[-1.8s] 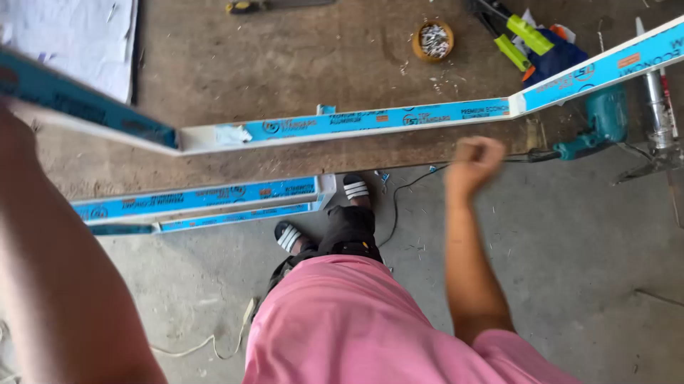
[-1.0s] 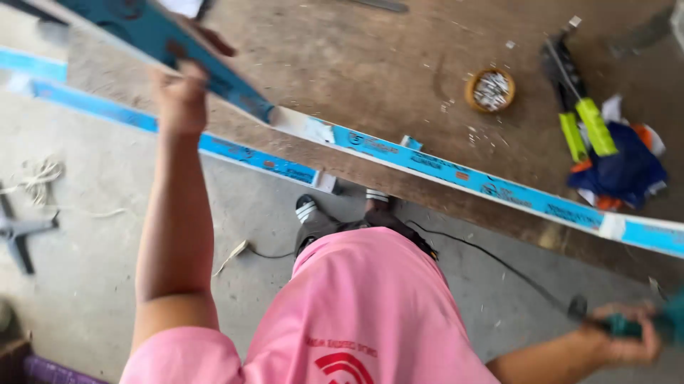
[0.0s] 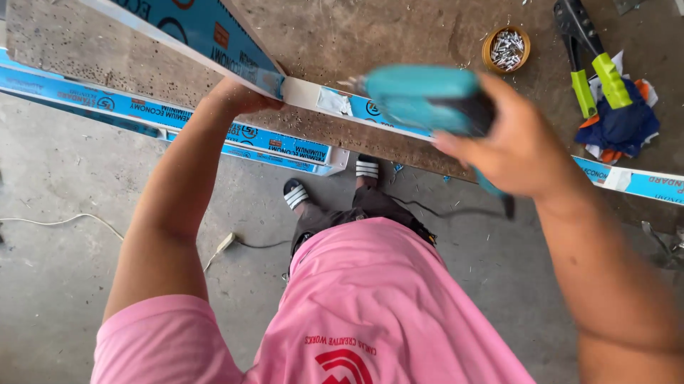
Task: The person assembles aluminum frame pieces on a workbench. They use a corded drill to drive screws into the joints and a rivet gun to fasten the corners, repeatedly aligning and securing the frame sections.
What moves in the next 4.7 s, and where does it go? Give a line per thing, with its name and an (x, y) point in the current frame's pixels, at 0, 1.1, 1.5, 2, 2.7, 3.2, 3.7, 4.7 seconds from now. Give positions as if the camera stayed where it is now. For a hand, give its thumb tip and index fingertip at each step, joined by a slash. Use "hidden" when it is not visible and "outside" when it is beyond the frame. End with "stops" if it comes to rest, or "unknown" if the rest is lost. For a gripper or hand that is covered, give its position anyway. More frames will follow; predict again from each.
aluminum frame with blue film: (422, 133) (431, 128) (433, 131) (424, 130) (420, 128) (439, 131) stops
teal corded drill: (427, 101) (297, 42) (297, 40) (299, 44) (292, 37) (305, 27) (314, 38) (319, 54)
left hand: (283, 110)/(287, 81) (291, 116)/(288, 79) (292, 115)/(288, 87) (293, 115)/(290, 88) (292, 114)/(290, 84) (322, 101)/(276, 88) stops
right hand: (437, 139)/(445, 95) (321, 87)/(339, 58) (362, 60)/(364, 67) (357, 67)/(338, 48) (350, 62)/(348, 62) (361, 45)/(354, 48) (368, 47)/(347, 34) (378, 56)/(330, 30)

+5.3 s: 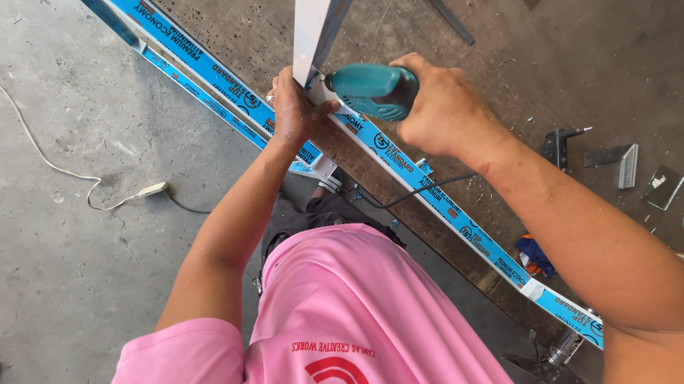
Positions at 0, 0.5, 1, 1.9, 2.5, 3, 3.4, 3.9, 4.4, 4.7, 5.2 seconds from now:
aluminum frame with blue film: (427, 190) (427, 189) (427, 188) (428, 192) (433, 193) (421, 188) (422, 189) (422, 191) (418, 191) (425, 182) (413, 188)
teal corded drill: (374, 91) (373, 90) (364, 61) (359, 69) (472, 58) (444, 100) stops
black rivet gun with green handles: (557, 149) (557, 149) (557, 149) (557, 149) (557, 149) (557, 149) (575, 205) (340, 156) (323, 141) (323, 138) (307, 137)
left hand: (336, 106)/(305, 76) (335, 107)/(305, 78) (335, 106)/(301, 76) (335, 105)/(300, 80) (337, 107)/(298, 75) (333, 97)/(294, 73) (333, 107)/(295, 78) (327, 108)/(300, 80) (323, 105)/(303, 73) stops
right hand: (413, 122)/(391, 70) (416, 123)/(390, 72) (413, 87)/(387, 54) (403, 90)/(382, 63) (483, 71)/(492, 67) (527, 177)/(573, 177) (544, 187)/(543, 182) (334, 144)/(335, 153) (320, 134)/(334, 152) (326, 139)/(352, 146) (317, 142)/(320, 138)

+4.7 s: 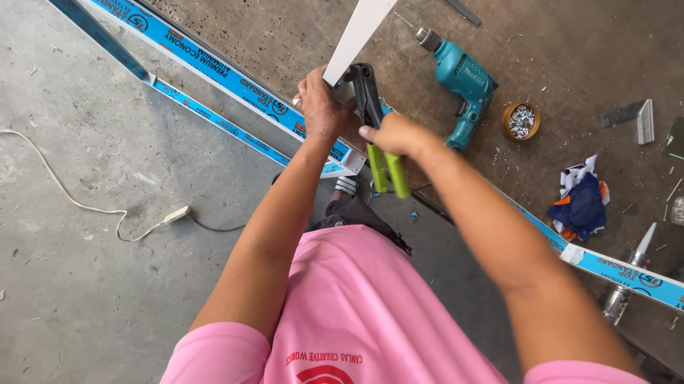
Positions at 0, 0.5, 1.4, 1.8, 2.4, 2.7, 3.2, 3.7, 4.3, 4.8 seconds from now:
aluminum frame with blue film: (460, 160) (449, 166) (510, 203) (452, 165) (460, 165) (455, 170) (444, 162) (513, 165) (552, 154) (540, 156)
black rivet gun with green handles: (374, 123) (363, 123) (381, 125) (373, 125) (378, 124) (368, 124) (493, 136) (629, 173) (616, 148) (555, 135)
left hand: (352, 105)/(331, 70) (349, 102)/(331, 68) (354, 104)/(329, 76) (351, 105)/(329, 72) (350, 102)/(330, 73) (346, 103)/(326, 79) (362, 103)/(324, 83) (368, 47)/outside outside outside
right hand: (360, 131)/(383, 136) (352, 136)/(353, 131) (364, 137)/(388, 144) (352, 127)/(364, 135) (354, 125)/(364, 134) (344, 133)/(364, 131) (466, 151)/(483, 146) (597, 196)/(604, 200) (628, 141)/(587, 130) (541, 135)/(560, 138)

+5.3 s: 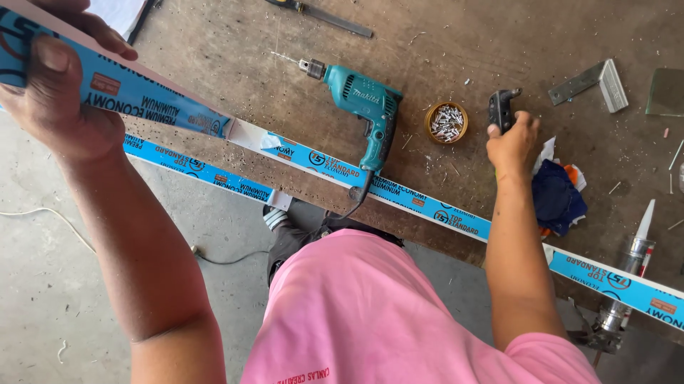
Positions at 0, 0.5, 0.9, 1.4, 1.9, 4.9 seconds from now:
teal corded drill: (363, 99) (363, 99) (363, 99) (363, 99) (363, 99) (206, 138)
black rivet gun with green handles: (500, 119) (503, 143) (503, 143) (500, 119) (499, 138) (499, 138)
small silver rivet: hidden (458, 116) (525, 89) (517, 90) (510, 92) (510, 92)
left hand: (61, 46)/(74, 22) (58, 50)/(75, 10) (57, 42)/(73, 45) (60, 36)/outside (78, 21)/outside unknown
right hand: (493, 127)/(515, 117) (449, 113)/(449, 110) (540, 87)/(538, 85) (486, 119)/(530, 80) (487, 140)/(548, 107) (252, 143)/(203, 112)

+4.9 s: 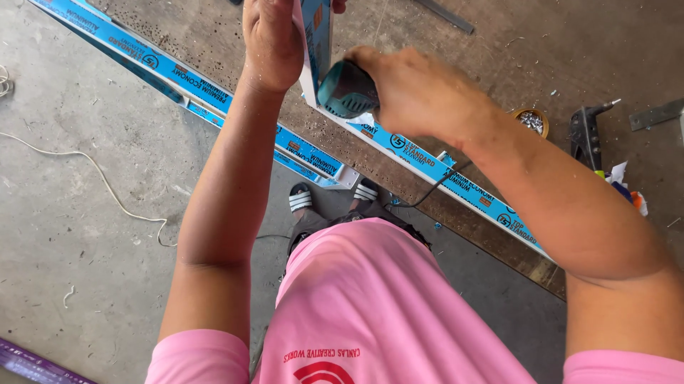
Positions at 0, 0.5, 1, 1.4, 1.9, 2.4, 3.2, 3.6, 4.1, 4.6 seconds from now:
teal corded drill: (347, 91) (345, 94) (352, 93) (353, 92) (349, 97) (348, 102) stops
right hand: (398, 101)/(349, 65) (391, 101)/(347, 75) (384, 109)/(348, 65) (388, 108)/(349, 66) (391, 104)/(347, 70) (397, 107)/(346, 78) (393, 112)/(345, 81) stops

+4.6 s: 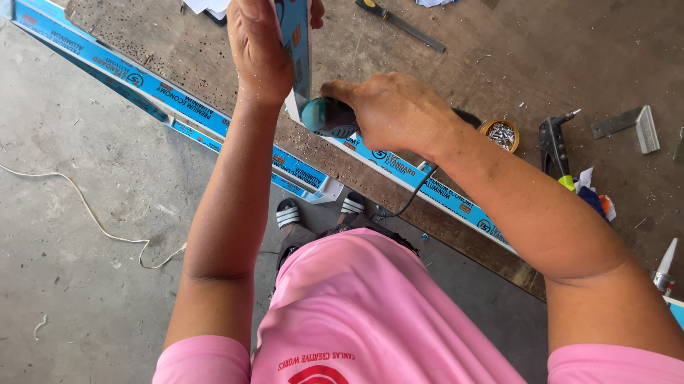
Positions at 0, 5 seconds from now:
teal corded drill: (329, 116) (427, 106)
black rivet gun with green handles: (555, 157) (329, 161)
right hand: (377, 121)/(327, 97) (318, 163)/(337, 156)

